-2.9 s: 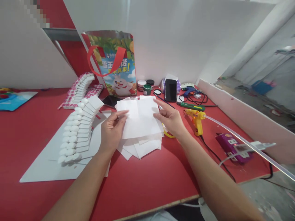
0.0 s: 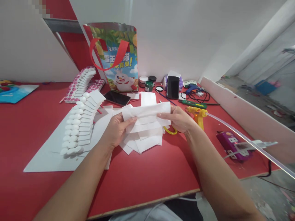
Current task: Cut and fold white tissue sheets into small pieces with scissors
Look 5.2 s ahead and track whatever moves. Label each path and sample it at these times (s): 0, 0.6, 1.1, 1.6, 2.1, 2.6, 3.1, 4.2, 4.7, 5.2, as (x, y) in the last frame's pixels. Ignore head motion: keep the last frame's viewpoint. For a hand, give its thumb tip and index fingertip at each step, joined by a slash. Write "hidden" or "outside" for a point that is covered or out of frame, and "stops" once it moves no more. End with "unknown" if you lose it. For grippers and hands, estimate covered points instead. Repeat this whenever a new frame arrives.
white tissue sheet: (147, 117) (150, 118) (153, 122) (150, 128) (148, 130) (145, 122) (138, 115) (140, 115) stops
yellow-handled scissors: (171, 129) (171, 129) (171, 129) (171, 129) (171, 129) (171, 129) (171, 113) (161, 125) stops
left hand: (139, 118)/(137, 113) (141, 122)/(142, 120) (138, 127)/(146, 127) (148, 135)/(149, 128) (155, 135)/(149, 139) (149, 127)/(143, 132) (142, 118)/(138, 124) (144, 118)/(142, 122) stops
right hand: (157, 116)/(155, 112) (162, 118)/(160, 117) (169, 109)/(165, 119) (159, 119)/(159, 113) (155, 120)/(154, 116) (168, 115)/(170, 113) (168, 117)/(170, 112) (156, 136)/(156, 128) stops

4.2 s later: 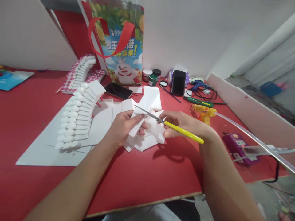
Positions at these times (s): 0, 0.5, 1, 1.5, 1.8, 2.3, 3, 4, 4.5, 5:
white tissue sheet: (143, 111) (144, 111) (143, 112) (137, 122) (133, 117) (131, 111) (127, 113) (134, 114) hidden hidden
yellow-handled scissors: (171, 125) (171, 125) (171, 125) (171, 124) (178, 112) (178, 116) (176, 127) stops
small white tissue piece: hidden hidden hidden hidden (149, 105) (149, 105) (151, 109) (153, 120) (151, 126) hidden
left hand: (148, 115)/(145, 119) (149, 115)/(145, 119) (148, 115)/(145, 120) (150, 116)/(145, 121) (140, 107)/(140, 112) (139, 110)/(129, 90) (123, 110)/(116, 93) (130, 117)/(137, 113) (146, 120)/(148, 115) (148, 126)/(149, 126)
right hand: (161, 136)/(161, 127) (160, 136)/(162, 127) (160, 135)/(163, 127) (161, 135)/(164, 127) (164, 118)/(169, 115) (177, 115)/(179, 114) (153, 116)/(153, 115) (160, 113)/(160, 112) (154, 108)/(151, 105) (158, 108)/(157, 110)

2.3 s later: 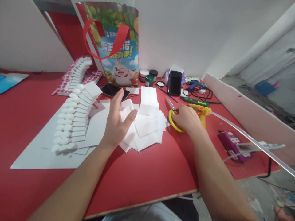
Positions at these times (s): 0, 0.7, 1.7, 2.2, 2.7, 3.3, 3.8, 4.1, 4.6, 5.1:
yellow-handled scissors: (174, 115) (170, 126) stops
white tissue sheet: hidden hidden hidden (148, 97) (151, 100) (165, 93) (139, 112) (142, 107) (147, 103) (142, 108)
small white tissue piece: (149, 109) (147, 109) (149, 120) (148, 126) hidden hidden hidden hidden hidden hidden
left hand: (135, 111)/(125, 91) (120, 110)/(112, 94) (127, 117)/(134, 113) (142, 120)/(145, 115) (145, 126)/(146, 126) (145, 120)/(143, 108) (141, 119)/(143, 100) (129, 108)/(129, 120) (134, 109)/(128, 99) (129, 107)/(130, 103)
right hand: (174, 114)/(176, 113) (150, 116)/(150, 115) (156, 113)/(156, 111) (151, 108)/(148, 106) (155, 108)/(154, 110) (176, 91)/(176, 93) (148, 114)/(150, 116) (149, 124)/(149, 97) (166, 101)/(168, 82) (157, 108)/(156, 103)

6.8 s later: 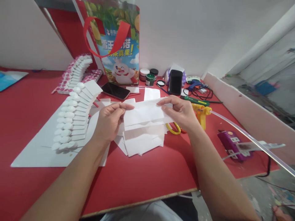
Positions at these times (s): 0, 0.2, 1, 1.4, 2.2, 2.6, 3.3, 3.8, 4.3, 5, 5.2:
yellow-handled scissors: (173, 126) (173, 126) (173, 126) (173, 126) (173, 126) (173, 126) (173, 126) (173, 126) (169, 115) (168, 116) (165, 121)
white tissue sheet: (147, 114) (147, 114) (147, 113) (150, 114) (155, 119) (152, 123) (151, 125) (153, 120) (140, 105) (128, 95) (134, 98)
left hand: (127, 108)/(131, 108) (135, 110)/(130, 109) (138, 113)/(139, 109) (139, 115)/(141, 113) (146, 122)/(139, 124) (149, 128)/(148, 123) (150, 136)/(153, 136) (151, 126)/(153, 133) (140, 118)/(143, 119) (131, 101)/(133, 106) (136, 105)/(134, 113)
right hand: (162, 108)/(159, 106) (158, 110)/(157, 106) (159, 115)/(155, 112) (163, 116)/(162, 114) (167, 108)/(167, 116) (160, 116)/(162, 111) (157, 110)/(161, 112) (162, 103)/(165, 106) (172, 119)/(176, 113) (167, 128)/(163, 115) (160, 134)/(159, 121)

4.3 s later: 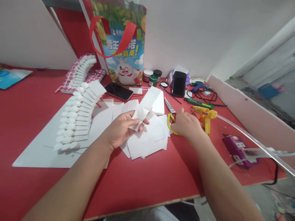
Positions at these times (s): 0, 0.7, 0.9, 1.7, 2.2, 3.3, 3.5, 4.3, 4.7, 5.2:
yellow-handled scissors: (173, 117) (175, 121) (172, 126) (169, 125) (169, 124) (176, 115) (175, 129) stops
white tissue sheet: (145, 107) (132, 96) (139, 100) (145, 106) (144, 106) (134, 117) (137, 116) hidden hidden hidden
white tissue sheet: (158, 103) (158, 103) (158, 103) (158, 103) (158, 103) (158, 103) (158, 103) (155, 100) (167, 91) (157, 102)
left hand: (144, 120)/(147, 122) (136, 103)/(137, 108) (141, 108)/(138, 115) (145, 111)/(142, 121) (144, 112)/(142, 119) (127, 103)/(128, 94) (132, 106)/(133, 97) (137, 111)/(142, 108) (138, 110)/(141, 105) (145, 108)/(143, 98)
right hand: (175, 122)/(179, 116) (173, 133)/(168, 119) (166, 139)/(163, 125) (161, 136)/(159, 126) (160, 135)/(161, 125) (177, 116)/(179, 115) (172, 107)/(173, 107) (160, 111)/(160, 113) (186, 94)/(187, 93) (170, 103)/(169, 108)

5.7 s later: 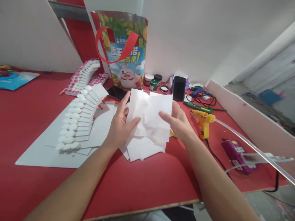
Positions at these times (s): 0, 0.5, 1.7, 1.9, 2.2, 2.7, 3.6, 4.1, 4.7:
white tissue sheet: (149, 114) (146, 112) (150, 111) (152, 118) (154, 123) (153, 121) (154, 120) (162, 127) (166, 126)
left hand: (141, 117)/(128, 93) (136, 113)/(137, 106) (135, 113)/(138, 109) (136, 114)/(131, 115) (133, 110)/(127, 113) unknown
right hand: (163, 109)/(162, 99) (158, 115)/(158, 108) (164, 111)/(165, 110) (169, 108)/(170, 109) (167, 108)/(169, 106) (163, 115)/(163, 112) (162, 119)/(160, 114) (168, 120)/(166, 119) (170, 118)/(170, 114)

